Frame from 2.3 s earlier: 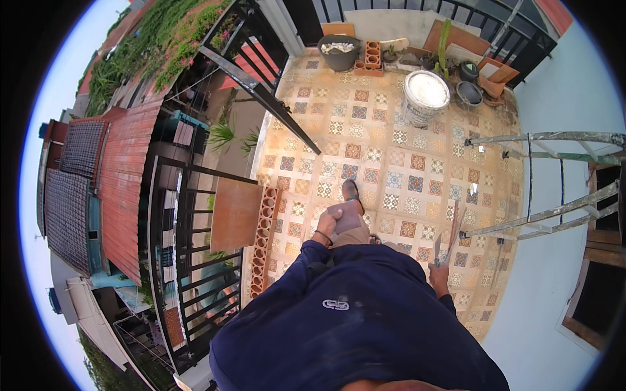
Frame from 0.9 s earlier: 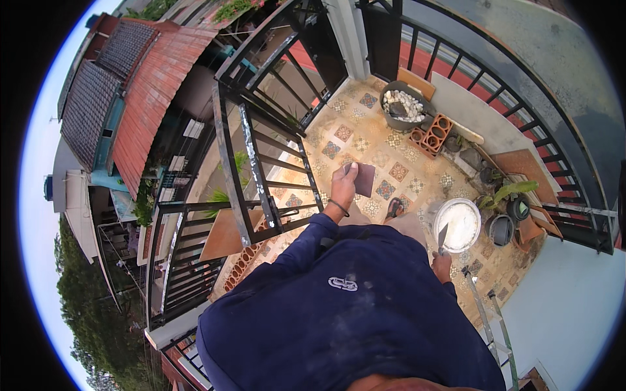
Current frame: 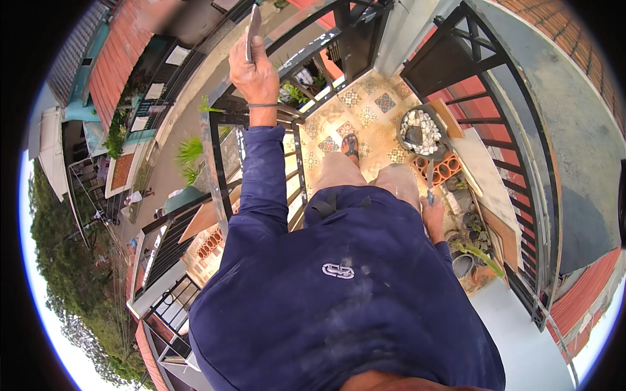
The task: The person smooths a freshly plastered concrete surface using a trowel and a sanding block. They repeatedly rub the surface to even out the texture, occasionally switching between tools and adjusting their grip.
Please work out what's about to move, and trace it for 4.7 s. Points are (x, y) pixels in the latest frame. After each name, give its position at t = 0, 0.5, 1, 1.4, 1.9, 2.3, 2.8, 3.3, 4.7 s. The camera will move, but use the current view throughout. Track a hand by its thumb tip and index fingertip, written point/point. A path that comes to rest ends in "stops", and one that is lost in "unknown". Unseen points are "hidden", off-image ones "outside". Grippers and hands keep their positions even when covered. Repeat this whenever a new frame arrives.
reddish-brown sandpaper sheet: (253, 31) (263, 23) (256, 36) (258, 34) (247, 34) (368, 24) (395, 49) (402, 43) (408, 40)
putty knife with blue and red handle: (430, 182) (439, 119) (432, 42) (432, 26) (427, 40) (430, 38) (437, 46) (437, 55) (414, 3)
left hand: (262, 41)/(253, 34) (265, 28)/(258, 30) (260, 36)/(251, 43) (261, 33)/(253, 42) (252, 34)/(243, 34) (361, 24)/(360, 17) (392, 22)/(395, 27) (385, 24)/(390, 28) (395, 23)/(396, 25)
right hand: (423, 198)/(428, 199) (434, 129)/(434, 139) (433, 49)/(432, 57) (431, 36)/(428, 38) (428, 49)/(429, 50) (435, 51)/(437, 47) (443, 58)/(445, 55) (442, 67)/(445, 63) (420, 7)/(421, 1)

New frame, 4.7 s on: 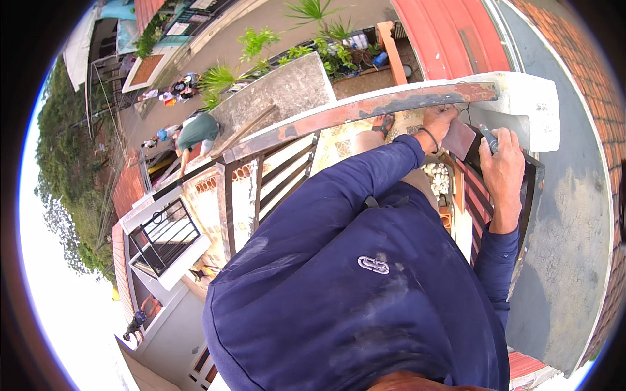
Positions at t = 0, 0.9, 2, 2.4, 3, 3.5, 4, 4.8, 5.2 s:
reddish-brown sandpaper sheet: (458, 138) (461, 137) (450, 132) (453, 134) (449, 143) (451, 149) (462, 150) (430, 156) (444, 136)
putty knife with blue and red handle: (485, 131) (478, 123) (475, 124) (469, 118) (465, 113) (465, 112) (477, 126) (454, 144) (458, 159)
black cable tie: (464, 109) (459, 107) (451, 103) (452, 103) (442, 115) (444, 115) (446, 114) (433, 110) (458, 101)
left hand: (458, 110)/(457, 113) (459, 108)/(457, 110) (450, 104)/(447, 107) (452, 106)/(449, 107) (449, 115)/(444, 117) (462, 118)/(463, 131) (474, 113)/(473, 132) (442, 120)/(438, 130) (453, 98)/(451, 104)
right hand: (488, 141)/(495, 133) (481, 127)/(489, 123) (477, 129)/(485, 126) (475, 128)/(481, 127) (474, 123)/(477, 122) (474, 123)/(478, 123) (473, 130)/(481, 134) (451, 149)/(453, 154) (457, 166)/(454, 169)

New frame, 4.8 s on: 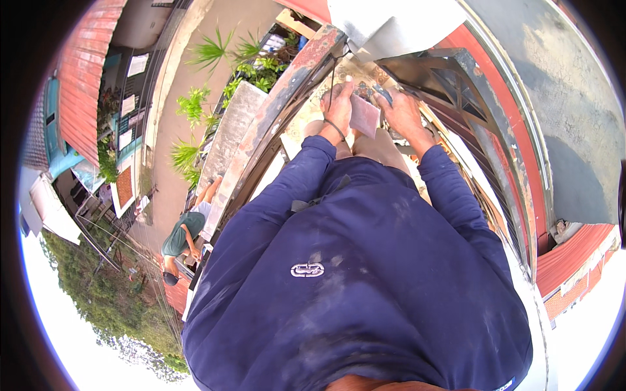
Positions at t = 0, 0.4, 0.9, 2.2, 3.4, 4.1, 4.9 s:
reddish-brown sandpaper sheet: (364, 116) (359, 92) (356, 80) (343, 95) (335, 109) (333, 113) (341, 117)
putty knife with blue and red handle: (378, 89) (390, 100) (388, 91) (374, 92) (358, 74) (376, 85) (401, 99)
black cable tie: (333, 77) (342, 53) (338, 54) (332, 63) (317, 71) (319, 68) (326, 59)
left hand: (349, 78)/(355, 88) (337, 55)/(345, 58) (335, 57)/(341, 58) (323, 69)/(335, 66) (311, 76)/(323, 72) (309, 77)/(322, 75) (315, 65)/(332, 67)
right hand: (377, 97)/(385, 98) (392, 109)/(395, 111) (393, 102)/(398, 93) (381, 102)/(386, 89) (341, 71)/(345, 62) (358, 75)/(364, 70) (381, 80)/(388, 71)

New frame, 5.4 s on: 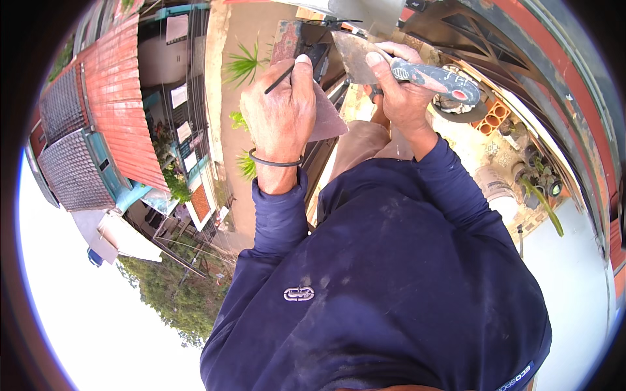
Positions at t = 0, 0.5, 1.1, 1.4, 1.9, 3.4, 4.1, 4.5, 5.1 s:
reddish-brown sandpaper sheet: (326, 117) (302, 116) (300, 112) (298, 111) (291, 115) (289, 116) (290, 116) (287, 118) (315, 147)
putty knife with blue and red handle: (401, 70) (387, 71) (381, 76) (383, 77) (382, 79) (366, 78) (400, 95) (358, 85) (419, 145)
black cable tie: (305, 56) (280, 58) (274, 58) (273, 54) (264, 58) (264, 60) (266, 59) (267, 56) (300, 72)
left hand: (304, 58)/(298, 62) (282, 54)/(279, 57) (275, 51)/(271, 56) (268, 49)/(263, 55) (249, 58)/(250, 66) (247, 59)/(251, 67) (247, 60)/(253, 66) (246, 59)/(252, 66) (304, 88)/(292, 97)
right hand: (370, 61)/(374, 50) (360, 63)/(365, 52) (351, 58)/(355, 50) (356, 61)/(357, 49) (344, 61)/(355, 51) (342, 67)/(345, 63) (354, 72)/(354, 65) (333, 73)/(336, 67) (414, 146)/(417, 135)

